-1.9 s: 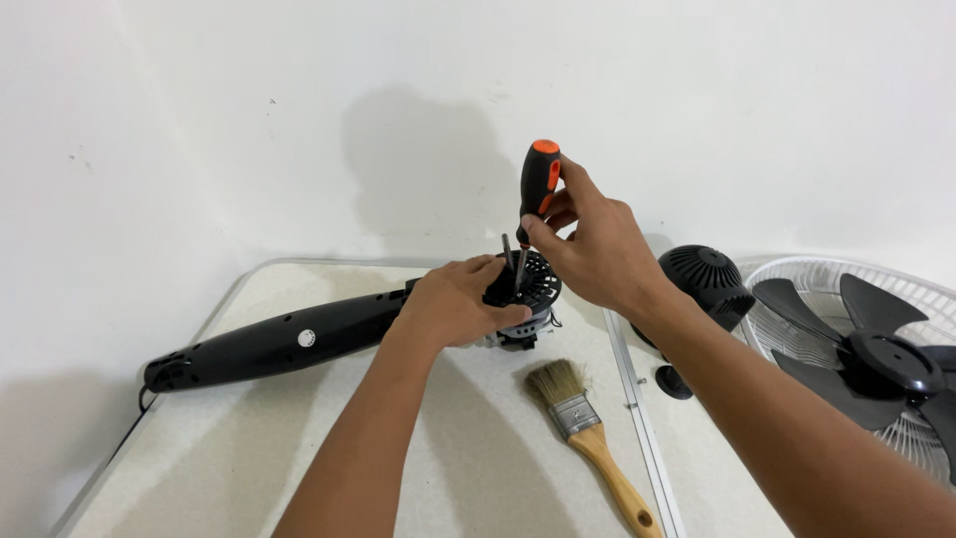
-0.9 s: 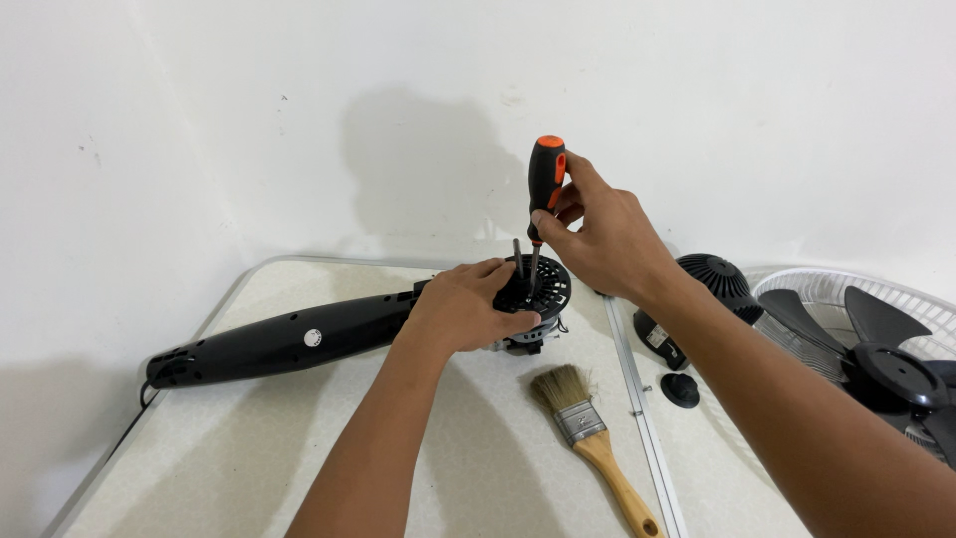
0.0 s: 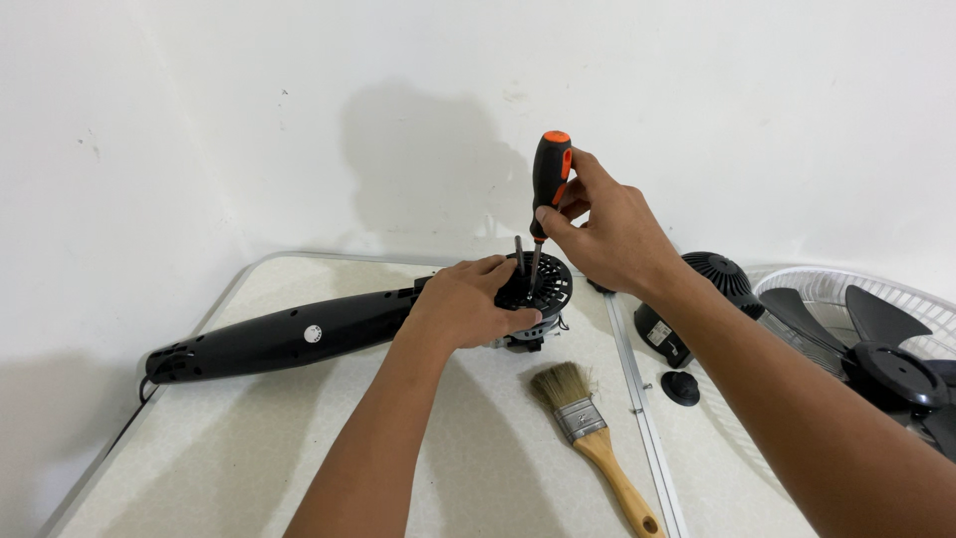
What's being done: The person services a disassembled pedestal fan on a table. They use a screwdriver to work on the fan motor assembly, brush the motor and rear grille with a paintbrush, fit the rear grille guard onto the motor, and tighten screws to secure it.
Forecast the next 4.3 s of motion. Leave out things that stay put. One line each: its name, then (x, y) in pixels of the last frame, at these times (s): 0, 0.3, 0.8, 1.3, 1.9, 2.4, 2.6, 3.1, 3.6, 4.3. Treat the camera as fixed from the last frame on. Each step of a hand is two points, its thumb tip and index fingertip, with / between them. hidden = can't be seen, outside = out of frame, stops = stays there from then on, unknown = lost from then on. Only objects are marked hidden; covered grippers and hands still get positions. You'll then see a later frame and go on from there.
black and orange screwdriver: (547, 196) (545, 197) (541, 201) (542, 197) (532, 213) (531, 206) (529, 211) (524, 219) stops
right hand: (548, 213)/(560, 167) (549, 213)/(560, 166) (547, 222)/(555, 176) (544, 213)/(536, 128) (515, 177)/(518, 119) (523, 175)/(511, 132) (514, 172)/(507, 139) (490, 162)/(489, 116) (500, 179)/(504, 128) (495, 179)/(504, 131)

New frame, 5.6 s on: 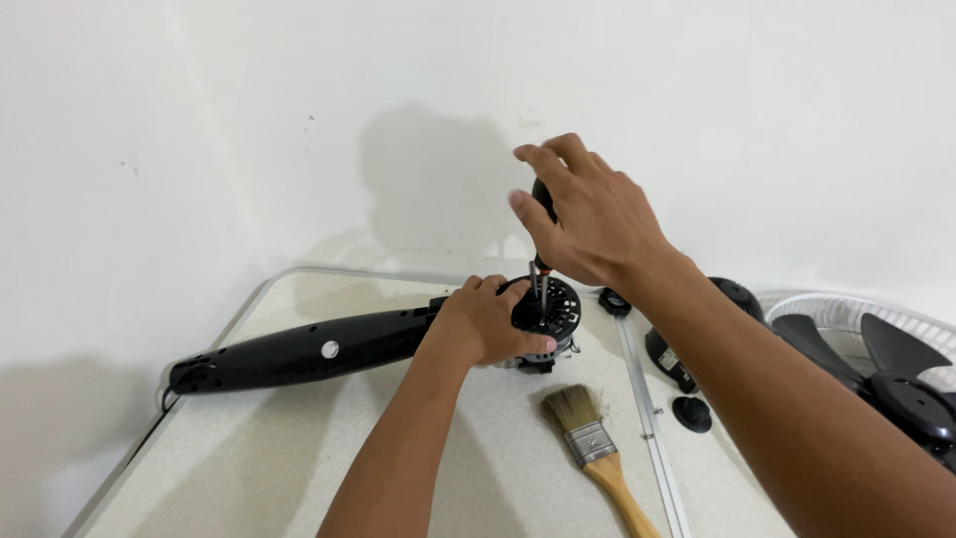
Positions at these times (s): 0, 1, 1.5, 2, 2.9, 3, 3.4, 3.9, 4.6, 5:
black and orange screwdriver: (544, 251) (550, 255) (542, 257) (545, 257) (581, 249) (608, 247) (674, 283) (632, 374) (650, 420) (677, 406)
fan motor with black pole: (378, 338) (380, 337) (379, 338) (379, 339) (379, 345) (378, 350) (371, 384) stops
left hand: (553, 351)/(520, 284) (554, 354)/(522, 287) (553, 353)/(520, 285) (553, 354)/(521, 287) (556, 362)/(509, 285) (549, 370)/(501, 289) (522, 397)/(494, 309) (505, 389)/(507, 344) (626, 418)/(615, 395) (609, 414)/(604, 404)
right hand: (508, 190)/(523, 149) (514, 216)/(534, 170) (517, 189)/(514, 130) (534, 212)/(525, 147) (560, 231)/(590, 196) (592, 226)/(623, 192) (687, 259)/(722, 255) (630, 380)/(663, 386) (647, 438)/(673, 430) (696, 433)/(691, 427)

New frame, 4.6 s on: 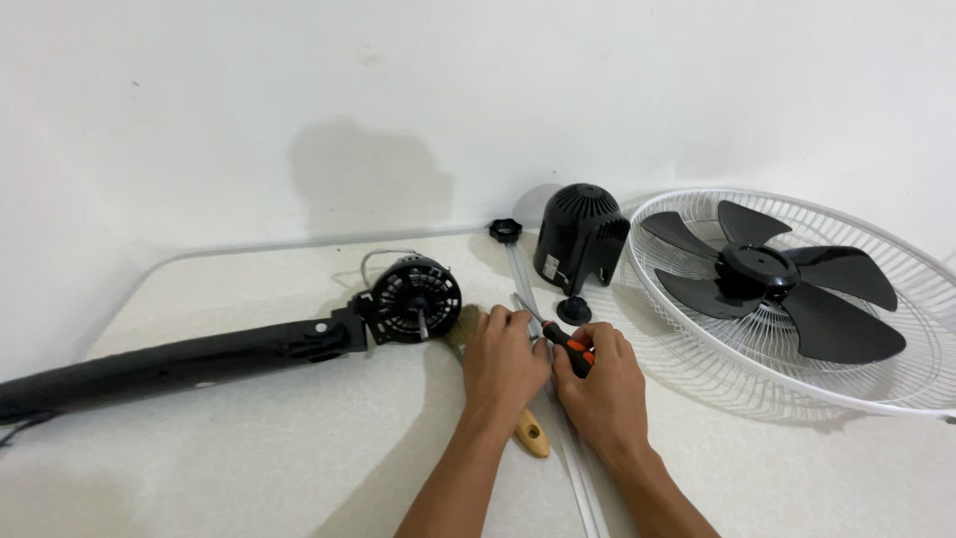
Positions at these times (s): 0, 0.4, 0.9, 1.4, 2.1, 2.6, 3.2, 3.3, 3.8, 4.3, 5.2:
black and orange screwdriver: (557, 336) (578, 318) (574, 333) (549, 343) (515, 376) (512, 378) (510, 375) (511, 375) (510, 377) (507, 378) (525, 359)
left hand: (540, 342)/(528, 323) (526, 342)/(521, 334) (486, 309)/(489, 297) (472, 312)/(477, 304) (430, 325)/(425, 314) (431, 324)/(425, 315) (428, 325)/(423, 316) (428, 325)/(423, 316) (428, 325)/(424, 316) (425, 325)/(421, 318) (433, 333)/(438, 329)
right hand: (556, 352)/(579, 340) (596, 337)/(595, 335) (565, 352)/(583, 324) (547, 368)/(559, 343) (525, 400)/(525, 367) (520, 400)/(518, 367) (518, 399)/(519, 366) (519, 399)/(519, 366) (517, 401)/(520, 369) (516, 400)/(519, 369) (526, 377)/(531, 351)

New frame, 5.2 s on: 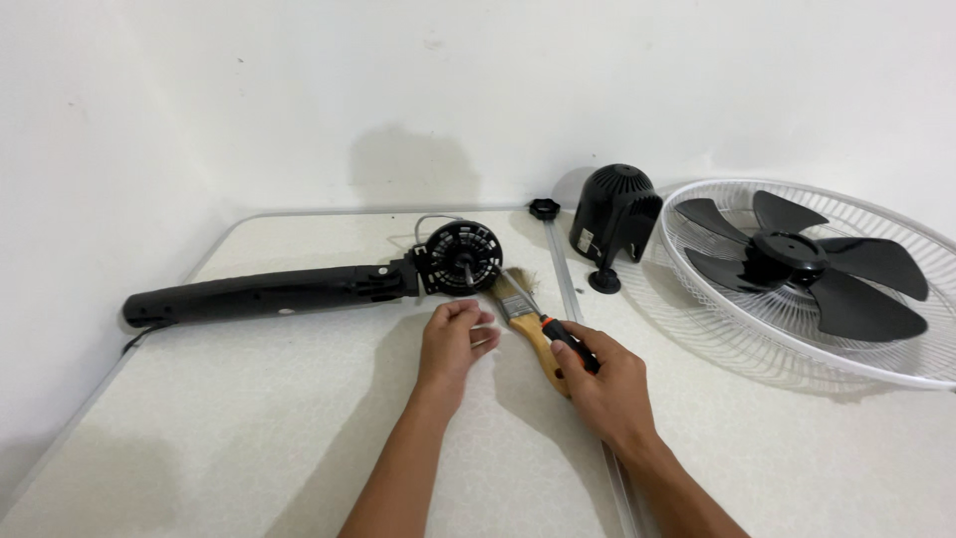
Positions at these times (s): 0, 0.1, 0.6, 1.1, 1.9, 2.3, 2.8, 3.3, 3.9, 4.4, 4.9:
black and orange screwdriver: (554, 329) (549, 324) (547, 299) (516, 309) (498, 301) stops
left hand: (470, 303)/(474, 300) (453, 294)/(457, 295) (443, 241)/(432, 241) (456, 234)/(444, 237) (450, 225)/(439, 234) (454, 228)/(444, 233) (457, 233)/(448, 240) stops
right hand: (554, 343)/(560, 323) (551, 338)/(558, 318) (549, 311)/(551, 302) (519, 323)/(527, 307) (499, 320)/(508, 312) (497, 312)/(506, 302) (497, 320)/(508, 312) stops

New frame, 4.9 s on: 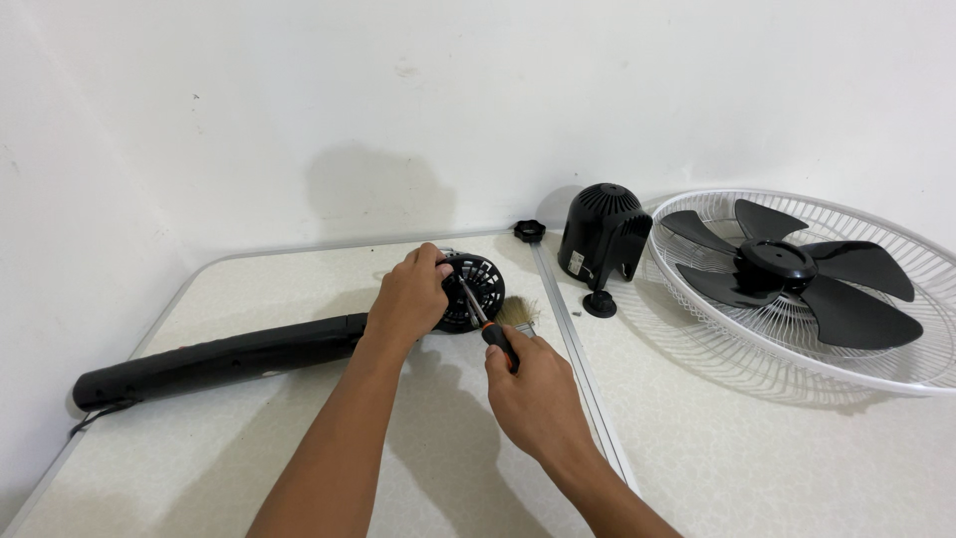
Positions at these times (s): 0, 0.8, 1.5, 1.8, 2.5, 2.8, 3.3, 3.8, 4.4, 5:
black and orange screwdriver: (491, 332) (494, 328) (495, 332) (490, 317) (493, 317) (495, 314) (495, 309) stops
left hand: (443, 267)/(438, 268) (450, 262)/(445, 261) (462, 288)/(445, 259) (471, 295)/(448, 260) (471, 290)/(444, 260) (481, 297)/(443, 257) (471, 295)/(443, 260) (475, 291)/(446, 259) (478, 289)/(444, 262) (469, 287)/(442, 261)
right hand: (493, 351)/(500, 339) (493, 343)/(504, 351) (504, 318)/(483, 345) (488, 335)/(502, 336) (495, 349)/(510, 316) (500, 317)/(502, 339) (500, 317)/(503, 335) (497, 328)/(515, 330) (505, 335)/(511, 312) (510, 335)/(519, 318)

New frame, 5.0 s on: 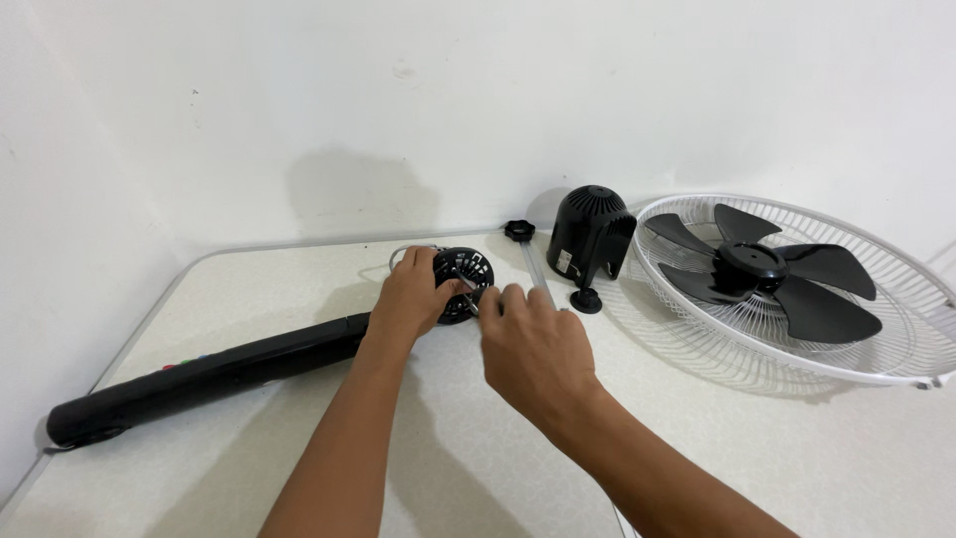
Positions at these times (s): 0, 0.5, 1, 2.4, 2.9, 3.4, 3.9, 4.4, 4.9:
left hand: (460, 284)/(433, 259) (461, 283)/(434, 255) (464, 289)/(432, 259) (463, 285)/(437, 254) (440, 281)/(437, 253) (448, 277)/(437, 255) stops
right hand: (499, 330)/(508, 314) (482, 331)/(511, 311) (489, 295)/(489, 322) (482, 319)/(506, 315) (497, 298)/(500, 319) (508, 337)/(509, 308) (502, 342)/(515, 316) (486, 311)/(480, 332) (499, 336)/(507, 319)

